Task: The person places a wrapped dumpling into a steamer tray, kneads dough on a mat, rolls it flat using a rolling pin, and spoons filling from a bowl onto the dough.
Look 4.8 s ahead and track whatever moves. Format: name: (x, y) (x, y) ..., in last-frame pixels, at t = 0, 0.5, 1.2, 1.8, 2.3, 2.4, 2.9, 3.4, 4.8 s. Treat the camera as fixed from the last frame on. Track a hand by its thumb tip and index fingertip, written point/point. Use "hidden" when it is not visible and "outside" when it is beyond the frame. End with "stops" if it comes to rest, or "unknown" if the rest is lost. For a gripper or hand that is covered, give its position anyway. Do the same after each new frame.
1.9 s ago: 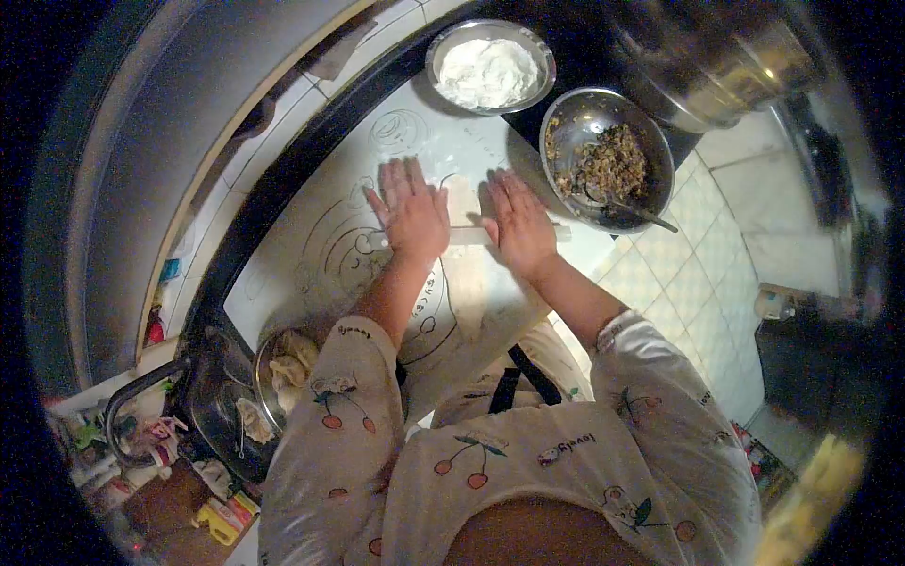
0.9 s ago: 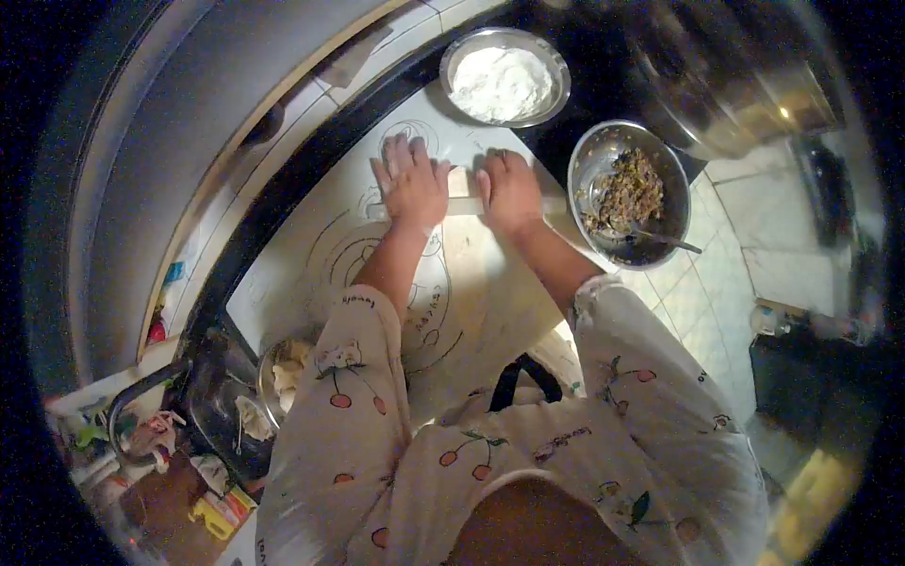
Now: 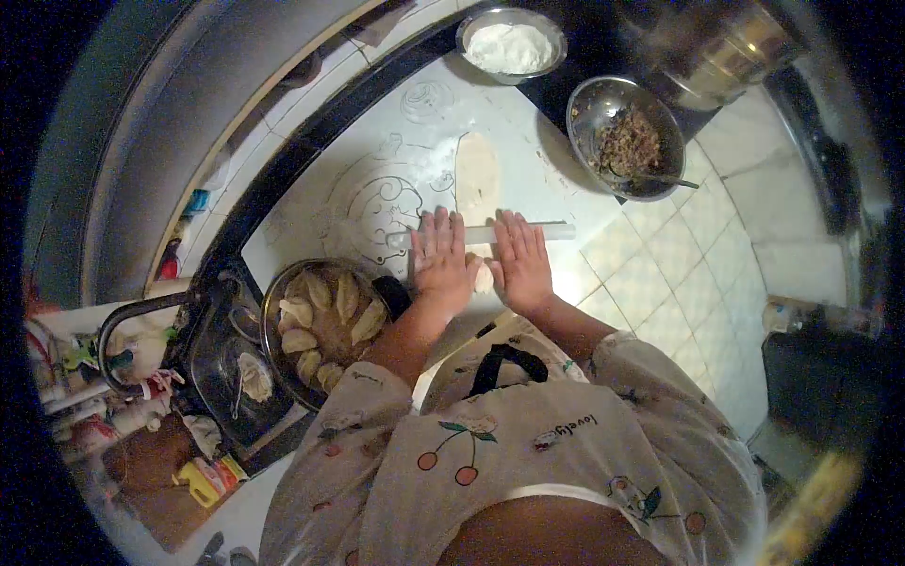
white translucent rolling pin: (481, 233) (503, 266) (463, 202) (464, 226) (464, 233) (461, 233) (479, 234) (494, 262) (489, 251)
long sheet of dough: (479, 209) (483, 216) (443, 171) (443, 185) stops
left hand: (476, 257)/(455, 217) (480, 174)/(460, 159) (446, 162)/(434, 143) (469, 227)/(438, 187) (477, 255)/(447, 216) (463, 274)/(429, 239) (464, 204)/(428, 176) (504, 262)/(468, 226) (475, 263)/(443, 228)
right hand: (496, 260)/(499, 221) (530, 277)/(521, 255) (484, 206)/(469, 188) (484, 247)/(483, 204) (486, 239)/(478, 214) (485, 237)/(478, 214) (502, 239)/(493, 212) (519, 273)/(516, 239) (518, 255)/(510, 208)

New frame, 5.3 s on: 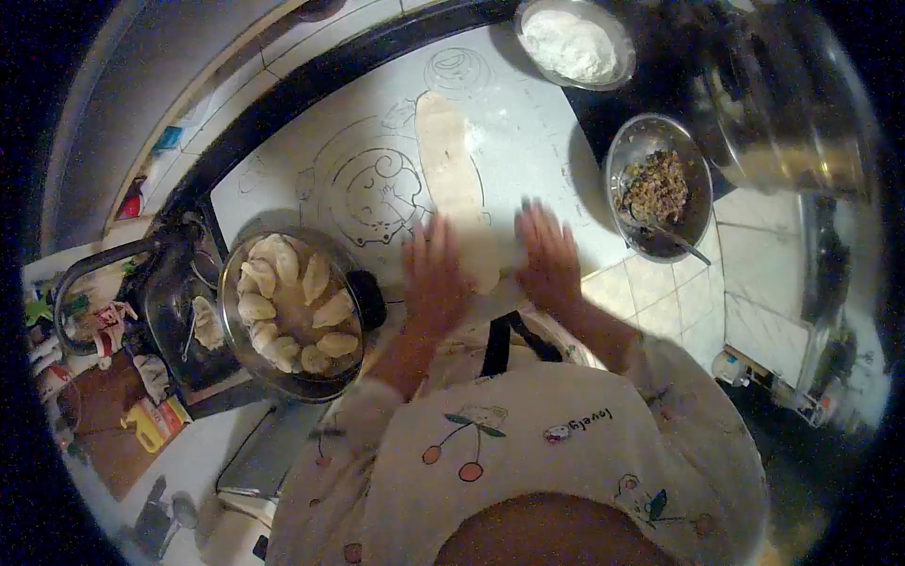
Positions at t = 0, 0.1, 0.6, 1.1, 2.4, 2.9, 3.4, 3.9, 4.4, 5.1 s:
white translucent rolling pin: (488, 255) (476, 233) (488, 291) (469, 204) (483, 261) (457, 157) (444, 142) (432, 168) (446, 127) (440, 204)
long sheet of dough: (455, 188) (455, 188) (455, 188) (455, 188) (455, 188) (455, 188) (455, 188) (455, 188) (441, 172) (451, 213)
left hand: (469, 271)/(448, 226) (449, 214)/(421, 173) (464, 310)/(462, 279) (447, 197)/(412, 156) (462, 272)/(434, 230) (428, 136)/(396, 102) (417, 103)/(384, 72) (469, 229)/(434, 194) (475, 275)/(475, 248) (482, 336)/(474, 307)
right hand: (517, 263)/(527, 214) (501, 189)/(528, 141) (535, 292)/(527, 272) (492, 192)/(498, 140) (507, 275)/(520, 223) (460, 131)/(475, 82) (452, 100)/(469, 54) (466, 170)/(458, 140) (498, 149)/(504, 129) (413, 206)/(413, 154)

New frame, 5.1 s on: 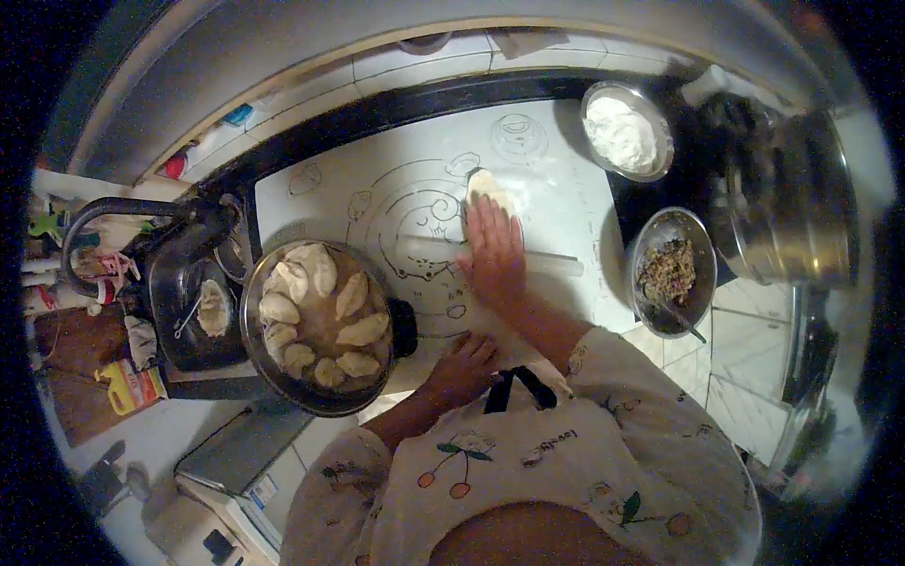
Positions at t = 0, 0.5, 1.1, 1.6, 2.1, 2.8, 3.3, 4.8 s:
white translucent rolling pin: (489, 256) (480, 228) (480, 154) (495, 143) (614, 143) (542, 233) (518, 266) (512, 254)
long sheet of dough: (495, 266) (484, 257) (492, 242) (493, 242) (516, 138) (502, 242) (502, 244) (543, 255)
left hand: (499, 381)/(496, 354) (487, 374)/(490, 353) (490, 373)/(494, 352) (486, 344)/(484, 337) (396, 92)/(395, 83) (469, 225)/(464, 200) (431, 223)/(421, 187) (471, 209)/(479, 175)
right hand: (463, 252)/(475, 206) (455, 215)/(466, 171) (478, 141)/(488, 112) (513, 162)/(524, 149) (623, 189)/(624, 179) (564, 267)/(573, 251) (529, 291)/(532, 258) (522, 280)/(536, 253)

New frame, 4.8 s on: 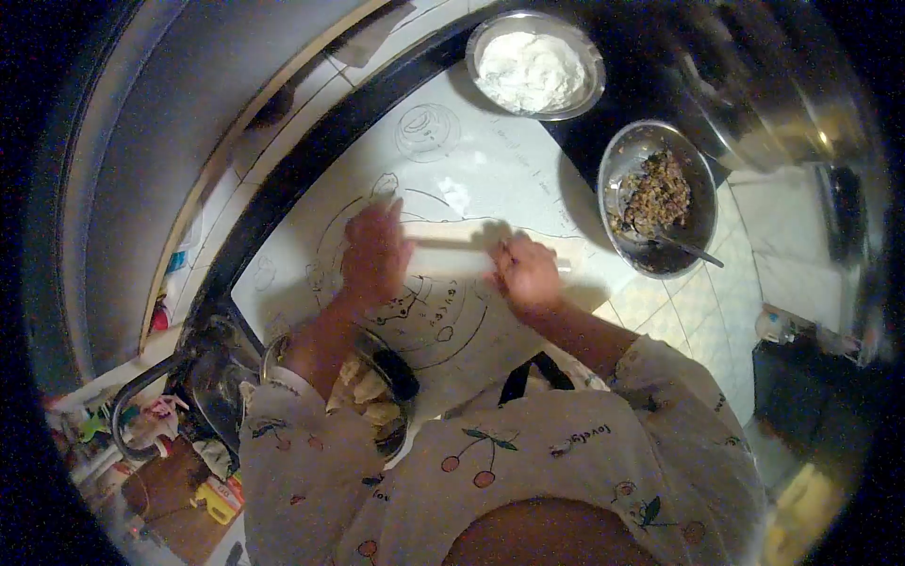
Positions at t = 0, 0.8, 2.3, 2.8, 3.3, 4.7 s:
white translucent rolling pin: (467, 262) (453, 210) (521, 216) (513, 244) (492, 297) (426, 268)
left hand: (406, 237)/(395, 201) (408, 168)/(388, 129) (528, 176)/(515, 140) (500, 209)/(486, 162) (451, 322)/(451, 282) (397, 244)/(380, 204)
right hand: (492, 281)/(493, 247) (469, 176)/(485, 137) (580, 263)/(577, 236) (562, 255)/(577, 220) (546, 337)/(554, 306) (452, 271)/(463, 225)

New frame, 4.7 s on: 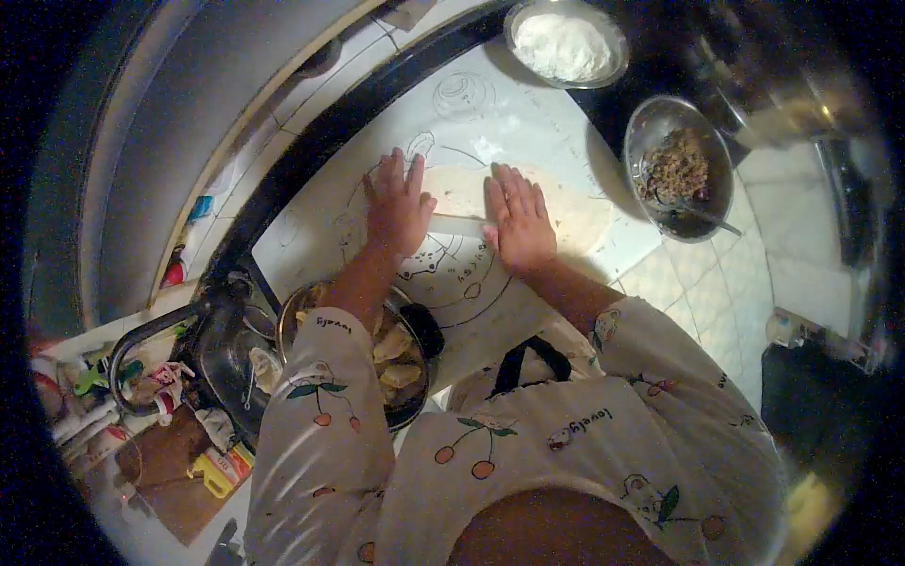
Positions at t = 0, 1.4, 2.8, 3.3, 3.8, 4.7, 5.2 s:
white translucent rolling pin: (457, 225) (497, 122) stops
long sheet of dough: (484, 198) (497, 200) (469, 217) (478, 222) stops
metal spoon: (701, 215) (701, 215) (701, 215) (698, 199) (703, 197) (688, 209) (696, 183)
left hand: (430, 198)/(417, 157) (454, 252)/(429, 247) (503, 264)/(477, 245) (554, 284)/(549, 267) (565, 298)/(562, 280) (552, 305)/(549, 289) (546, 311)/(542, 291)
right hand: (484, 224)/(498, 178) (571, 219)/(572, 200) (651, 286)/(645, 269) (721, 197)/(720, 186) (728, 198)/(719, 193) (721, 198)/(705, 203) (732, 180)/(717, 178)

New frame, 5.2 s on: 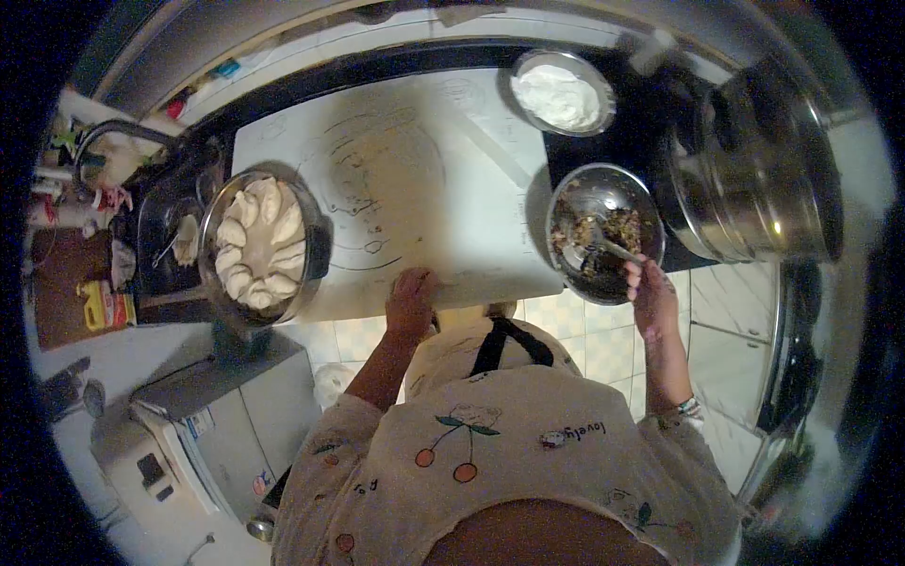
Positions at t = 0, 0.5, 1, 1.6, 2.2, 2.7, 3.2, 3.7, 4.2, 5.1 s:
metal spoon: (615, 250) (461, 231) (448, 229) (444, 203) (431, 212) (444, 197) (463, 250) (464, 231) (446, 229) (423, 158)
right hand: (652, 262)/(638, 255) (500, 231)/(487, 232) (474, 245)/(468, 240) (468, 192)/(462, 197) (450, 201)/(444, 206) (478, 189)/(471, 191) (490, 245)/(483, 247) (494, 242)/(489, 237) (472, 241)/(469, 238) (454, 144)/(447, 149)

